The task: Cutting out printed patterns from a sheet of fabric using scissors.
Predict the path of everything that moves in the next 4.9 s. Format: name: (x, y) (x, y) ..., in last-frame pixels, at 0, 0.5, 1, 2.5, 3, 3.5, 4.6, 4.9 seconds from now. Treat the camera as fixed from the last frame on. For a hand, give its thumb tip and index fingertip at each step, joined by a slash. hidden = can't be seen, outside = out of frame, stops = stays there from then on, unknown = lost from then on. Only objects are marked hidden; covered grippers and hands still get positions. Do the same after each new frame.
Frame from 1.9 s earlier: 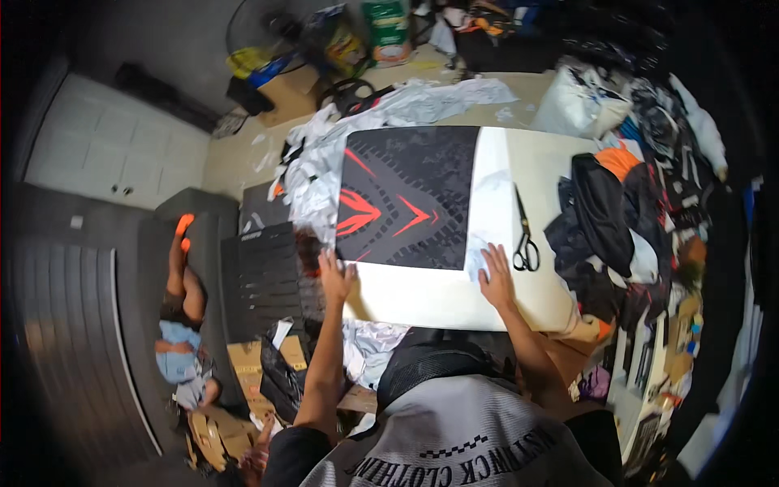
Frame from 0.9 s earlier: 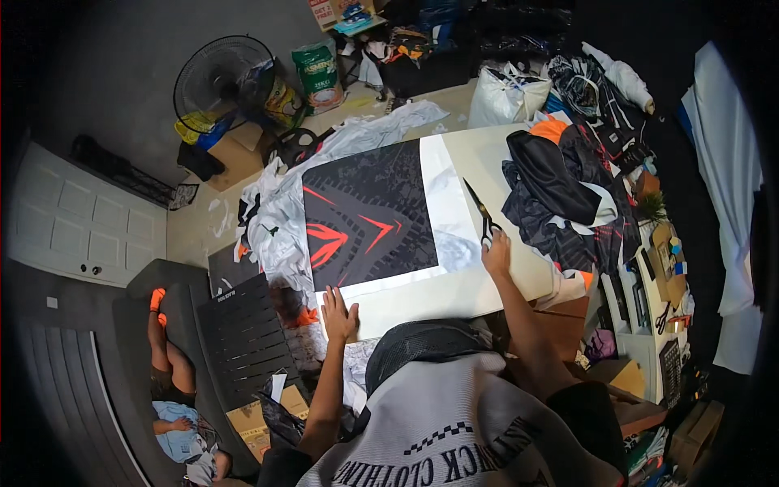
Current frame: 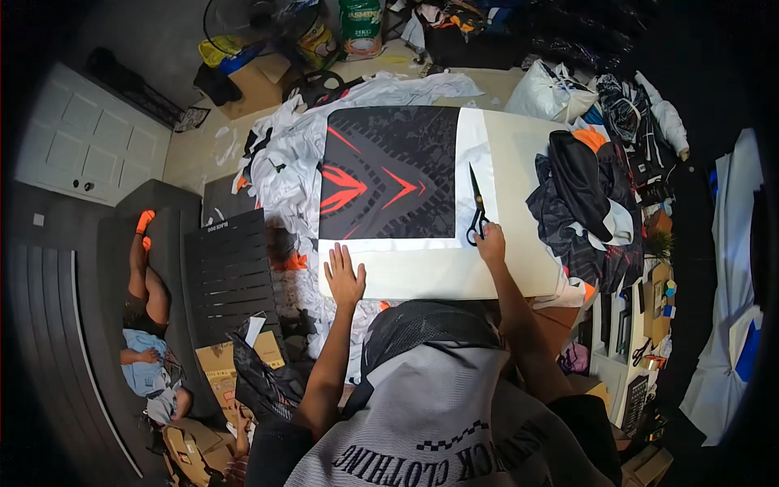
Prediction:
large black and gold scissors: (478, 207) (481, 207) (481, 207) (494, 213) (500, 232) (499, 234) stops
left hand: (362, 266)/(344, 247) (360, 265)/(345, 246) (365, 255)/(351, 236) (392, 250)/(392, 245) (446, 260)/(451, 247) (448, 262)/(452, 248) (456, 244)/(455, 241) (456, 243)/(454, 241)
right hand: (476, 236)/(483, 229) (476, 234)/(487, 227) (475, 234)/(486, 229) (489, 242)/(499, 234) (495, 261)/(505, 255) (494, 252)/(496, 246) (468, 246)/(466, 241) (468, 244)/(467, 240)

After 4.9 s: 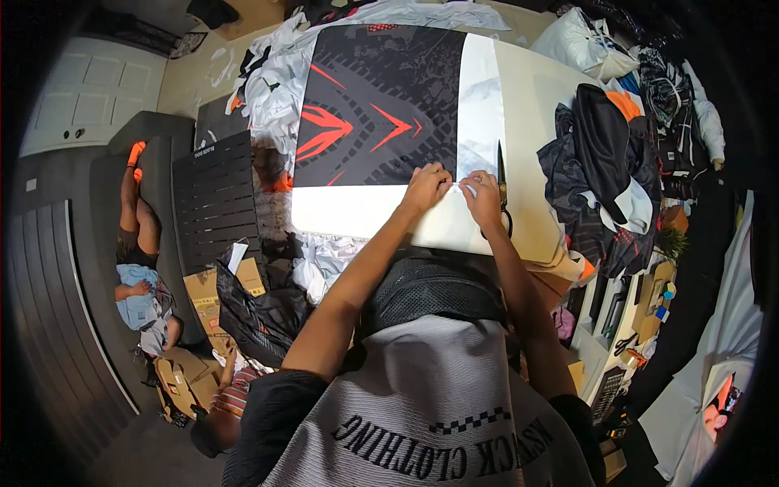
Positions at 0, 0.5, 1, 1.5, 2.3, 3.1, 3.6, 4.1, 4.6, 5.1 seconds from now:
black and red printed fabric sheet: (389, 110) (390, 109) (392, 110) (390, 122) (397, 122) (395, 132) (395, 133) (394, 132) (394, 137) (395, 140)
right hand: (463, 188)/(462, 184) (463, 189)/(463, 185) (463, 193)/(463, 189) (460, 194)/(461, 188) (461, 197)/(462, 189) (461, 202)/(460, 193) (461, 202)/(461, 194) (465, 198)/(467, 189) (473, 204)/(477, 196) (467, 199)/(465, 191)

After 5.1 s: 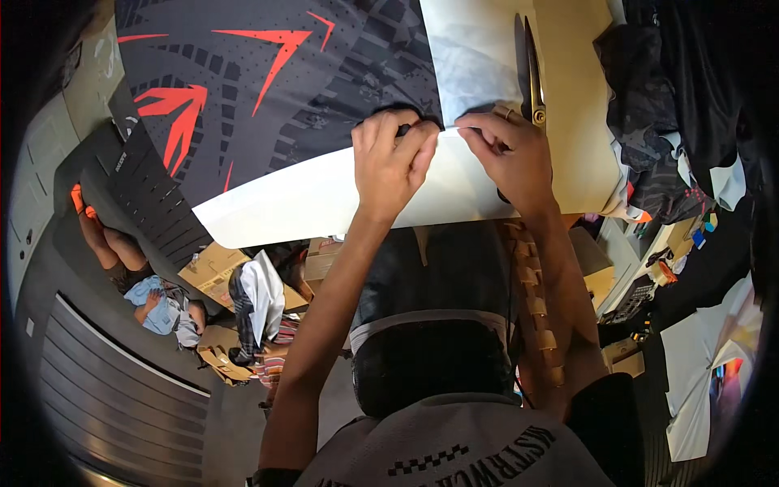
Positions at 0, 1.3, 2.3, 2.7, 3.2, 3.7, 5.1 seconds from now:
large black and gold scissors: (536, 102) (527, 202) (476, 239) (469, 238) stops
black and red printed fabric sheet: (295, 67) (297, 60) (301, 82) stops
right hand: (471, 137)/(466, 124) (510, 293)/(513, 261) (456, 338)/(479, 308) (449, 327)/(474, 309) (450, 324)/(472, 309) (447, 323)/(471, 310) (446, 315)/(471, 311)

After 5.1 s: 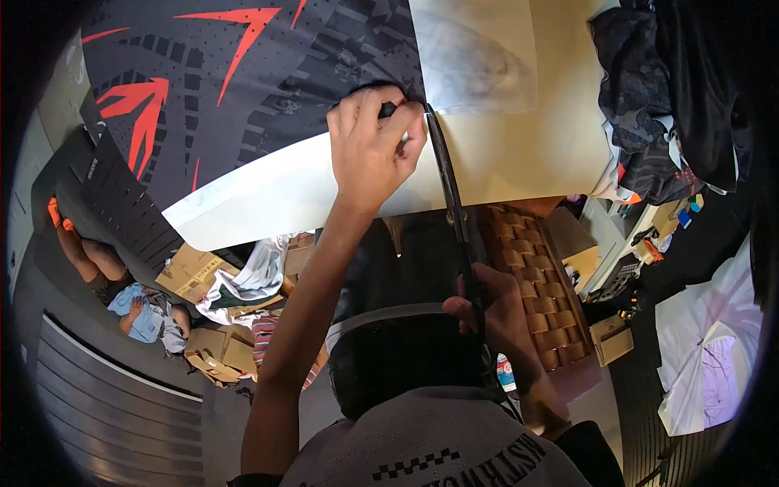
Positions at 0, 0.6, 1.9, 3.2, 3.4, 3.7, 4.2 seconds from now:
large black and gold scissors: (459, 223) (458, 223) (443, 214) (509, 90) (507, 69) (500, 69) (507, 73)
black and red printed fabric sheet: (275, 61) (274, 62) (247, 22) outside stops
left hand: (410, 120)/(414, 113) (409, 123)/(416, 115) (413, 121)/(415, 115) (408, 160)/(395, 114) (400, 167)/(385, 121) (374, 156)/(368, 121) (231, 184)/(222, 158)
right hand: (439, 309)/(464, 303) (442, 308)/(464, 303) (429, 289)/(442, 288) (486, 133)/(492, 150) (484, 120)/(505, 132) (485, 125)/(513, 125) (489, 127)/(513, 116)

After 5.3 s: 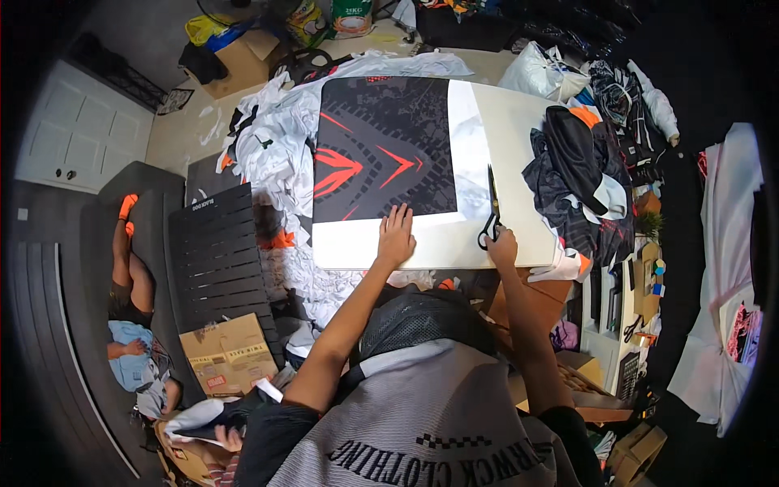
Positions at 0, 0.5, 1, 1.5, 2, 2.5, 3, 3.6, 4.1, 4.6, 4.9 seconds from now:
large black and gold scissors: (494, 211) (493, 226) (473, 247) (477, 255) (471, 255) (469, 252) (467, 246) stops
left hand: (413, 235)/(413, 212) (455, 242)/(455, 223) (463, 247)/(469, 222) (465, 255)/(472, 229) (468, 253)/(475, 225) (470, 257)/(477, 228) stops
right hand: (488, 236)/(497, 233) (486, 247)/(483, 248) (474, 267)/(471, 279) (477, 268)/(476, 286) (473, 265)/(474, 283) (471, 266)/(472, 285) (466, 263)/(465, 282) (460, 263)/(460, 277) (460, 264)/(460, 279) unknown

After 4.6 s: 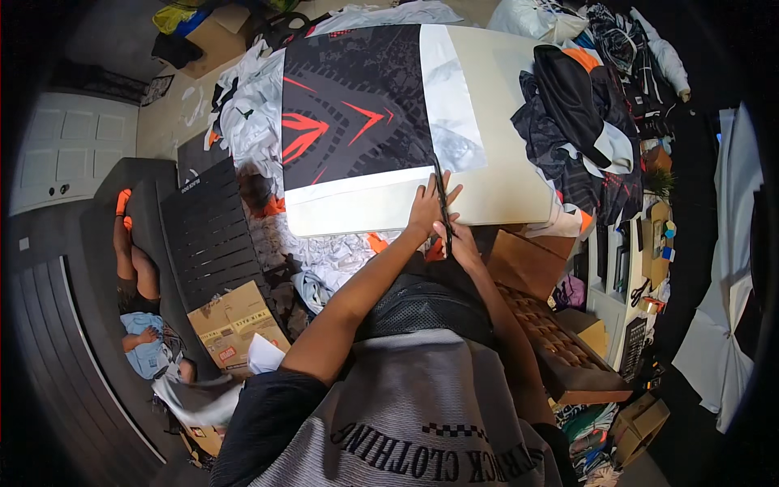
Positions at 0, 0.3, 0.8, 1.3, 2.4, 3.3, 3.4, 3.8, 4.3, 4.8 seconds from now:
large black and gold scissors: (443, 204) (443, 203) (443, 202) (442, 201) (442, 199) (443, 198) (444, 197) (443, 193) stops

